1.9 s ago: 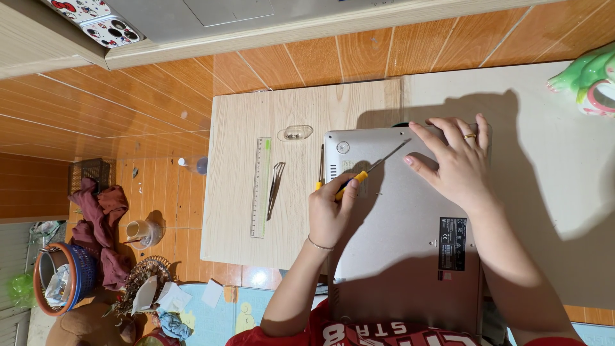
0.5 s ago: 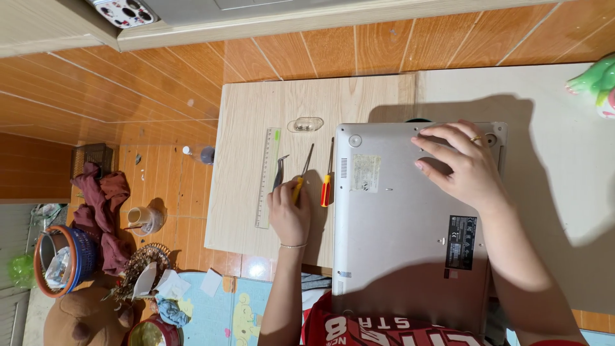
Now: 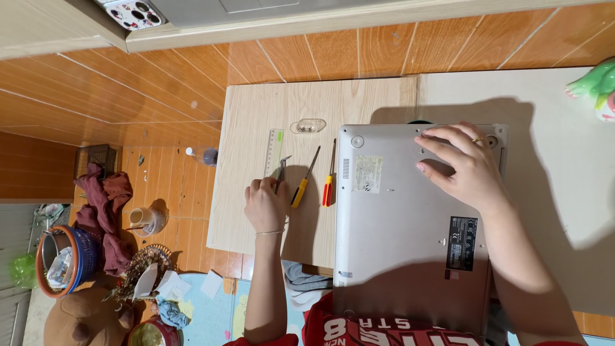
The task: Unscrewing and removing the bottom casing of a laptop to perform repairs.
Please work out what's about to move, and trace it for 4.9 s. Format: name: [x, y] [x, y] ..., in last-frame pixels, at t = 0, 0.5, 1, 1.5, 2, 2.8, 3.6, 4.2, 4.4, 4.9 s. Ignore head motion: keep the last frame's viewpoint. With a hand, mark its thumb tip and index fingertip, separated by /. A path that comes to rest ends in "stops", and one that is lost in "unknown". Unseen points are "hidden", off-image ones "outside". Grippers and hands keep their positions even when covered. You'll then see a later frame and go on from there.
red and yellow screwdriver: [330, 177] [330, 177] [330, 177] [330, 177] [330, 177] [330, 177] [330, 177] [330, 177] [332, 176] [367, 151]
curved metal tweezers: [281, 174] [303, 174] [379, 178] [409, 122] [422, 112] [271, 111] [279, 160] [287, 161] stops
left hand: [282, 183]/[275, 183] [304, 183]/[306, 174] [387, 189]/[386, 182] [424, 134]/[403, 138] [429, 123]/[411, 129] [274, 103]/[270, 114] [277, 166]/[277, 163] [319, 198]/[318, 183] [332, 197]/[326, 176] [365, 158]/[356, 151]
right hand: [418, 164]/[417, 142] [416, 166]/[431, 129] [419, 171]/[432, 134] [420, 169]/[432, 133] [424, 169]/[432, 135] [452, 150]/[433, 134] [517, 128]/[509, 107] [529, 122]/[490, 115] [510, 132]/[486, 125] [486, 149]/[478, 143]

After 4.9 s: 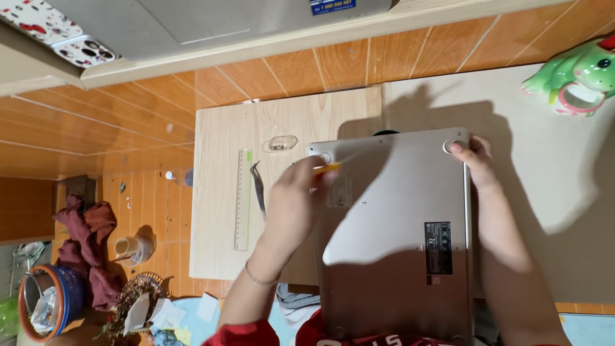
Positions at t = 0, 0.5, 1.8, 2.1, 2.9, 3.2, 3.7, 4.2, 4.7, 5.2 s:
left hand: [333, 173]/[323, 167] [439, 129]/[441, 125] [497, 153]/[522, 104] [489, 197]/[508, 102] [490, 151]/[525, 105] [504, 118]/[505, 108] [502, 114]/[505, 112] [489, 122]/[493, 114] [496, 147]/[507, 122] [493, 143]/[503, 119]
right hand: [455, 148]/[448, 142] [454, 146]/[450, 150] [484, 131]/[470, 154] [480, 131]/[467, 153] [475, 152]/[464, 167] [476, 153]/[465, 166] [475, 152]/[464, 162] [473, 149]/[463, 155] [470, 146]/[461, 148] [469, 146]/[460, 145]

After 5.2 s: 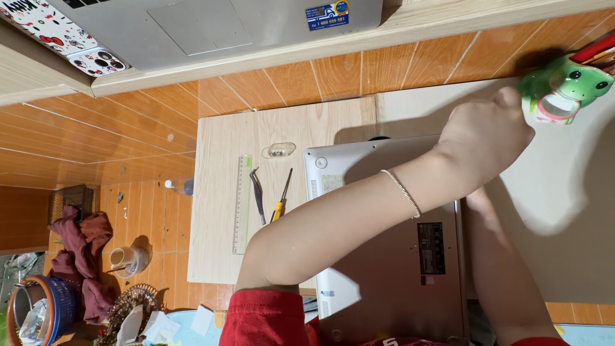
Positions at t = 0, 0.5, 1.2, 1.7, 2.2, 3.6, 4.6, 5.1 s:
yellow and black screwdriver: [283, 200] [283, 200] [283, 200] [283, 200] [283, 200] [413, 165] [402, 174] [375, 198]
red and yellow screwdriver: hidden hidden [340, 140] [293, 221] [301, 213] stops
left hand: [481, 156]/[490, 133] [484, 147]/[485, 147] [341, 147]/[338, 133] [294, 227]/[288, 223] [283, 213]/[274, 207] [407, 173]/[408, 160] [399, 185]/[397, 168] [369, 206]/[371, 192]
right hand: [458, 158]/[451, 156] [450, 128]/[443, 126] [456, 139]/[448, 149] [462, 138]/[457, 151] [462, 136]/[455, 151] [477, 140]/[448, 147] [471, 143]/[454, 155] [433, 170]/[445, 129]

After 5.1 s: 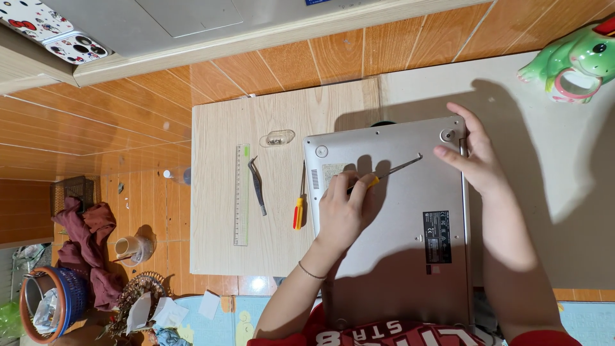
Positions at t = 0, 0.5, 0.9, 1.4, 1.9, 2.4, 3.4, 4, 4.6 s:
yellow and black screwdriver: [375, 181] [375, 185] [270, 195] [273, 204] stops
curved metal tweezers: [258, 184] [258, 184] [258, 184] [256, 178] [251, 171] [363, 162] [392, 171] [354, 167] [253, 145]
left hand: [369, 189]/[371, 175] [369, 192]/[371, 176] [276, 201]/[270, 196] [259, 188]/[253, 188] [253, 167]/[241, 161] [377, 172]/[384, 166] [405, 176]/[400, 164] [366, 159]/[363, 152] [261, 141]/[258, 142]
right hand: [436, 150]/[449, 106] [420, 158]/[457, 105] [421, 155]/[455, 104] [422, 151]/[455, 103] [421, 154]/[457, 104] [419, 162]/[459, 104] [422, 165]/[456, 106] [422, 165]/[454, 106] [451, 130]/[451, 112]

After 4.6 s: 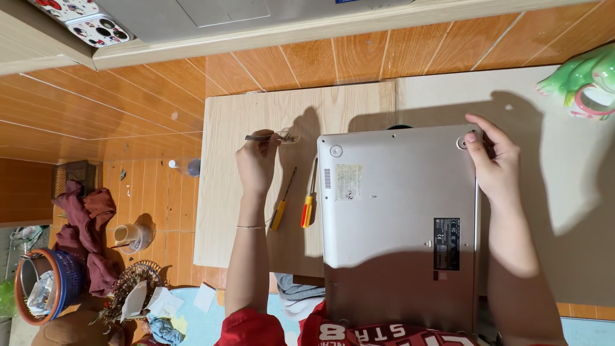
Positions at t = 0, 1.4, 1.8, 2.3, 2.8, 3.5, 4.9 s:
red and yellow screwdriver: [309, 197] [311, 195] [291, 197] [385, 171] hidden hidden hidden
curved metal tweezers: [269, 138] [276, 181] stops
left hand: [276, 135]/[273, 135] [303, 205]/[299, 198] [289, 204]/[286, 193] [379, 178]/[386, 165] [433, 142]/[435, 139] [469, 167]/[479, 157] [456, 153]/[477, 139]
right hand: [467, 136]/[468, 118] [462, 141]/[458, 140] [463, 138]/[459, 138] [472, 134]/[460, 140] [470, 134]/[461, 145] [470, 135]/[465, 134] [472, 137]/[461, 140]

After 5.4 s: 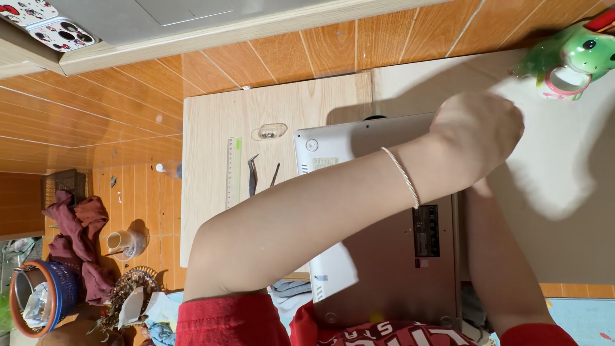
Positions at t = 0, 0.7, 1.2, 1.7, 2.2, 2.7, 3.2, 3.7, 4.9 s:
left hand: [479, 191]/[487, 134] [485, 231]/[460, 130] [489, 217]/[493, 105] [485, 243]/[466, 138] [485, 226]/[469, 120] [487, 148]/[483, 116] [482, 158]/[473, 144] [450, 136]/[446, 143] [295, 210]/[287, 207]
right hand: [429, 127]/[432, 128] [418, 158]/[442, 157] [406, 162]/[454, 154] [409, 187]/[489, 153] [533, 245]/[547, 127] [456, 115]/[451, 124] [475, 126]/[457, 126] [455, 127]/[449, 128] [443, 127]/[457, 114]

